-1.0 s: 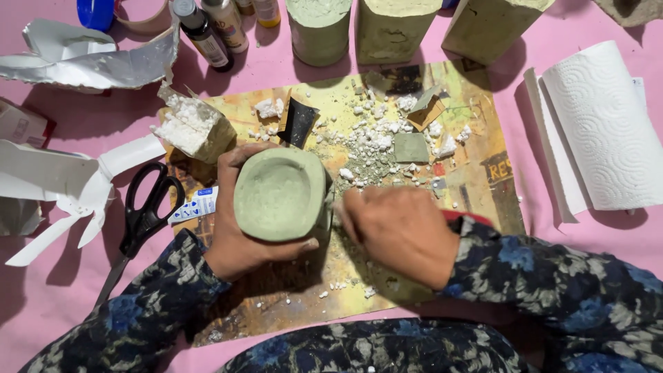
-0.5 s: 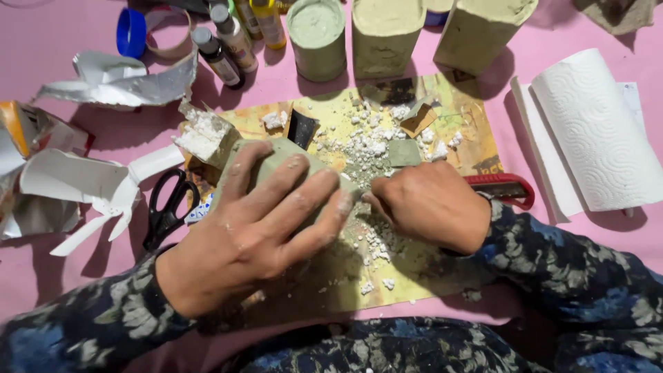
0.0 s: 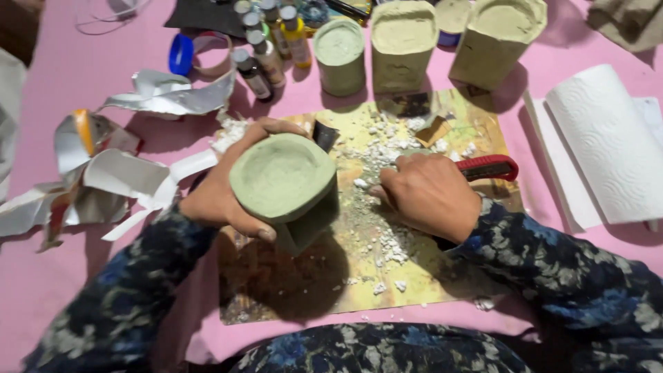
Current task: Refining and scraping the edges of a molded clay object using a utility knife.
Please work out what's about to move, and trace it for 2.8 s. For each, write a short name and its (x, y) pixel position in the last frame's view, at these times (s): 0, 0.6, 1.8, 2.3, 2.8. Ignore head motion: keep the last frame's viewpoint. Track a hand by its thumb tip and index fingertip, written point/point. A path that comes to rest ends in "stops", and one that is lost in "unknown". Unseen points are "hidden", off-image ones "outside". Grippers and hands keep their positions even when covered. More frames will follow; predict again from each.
green hollow clay block with side opening: (287, 190) (298, 195) (300, 196) (285, 195) (288, 194)
red utility knife: (466, 169) (410, 180) stops
left hand: (276, 236)/(299, 130) (262, 205)/(314, 141) (266, 204)/(319, 141) (242, 190)/(312, 142) (243, 193)/(315, 143)
right hand: (381, 195)/(399, 186) (324, 266)/(318, 216) (342, 247)/(313, 227) (325, 252)/(298, 220) (320, 252)/(303, 222)

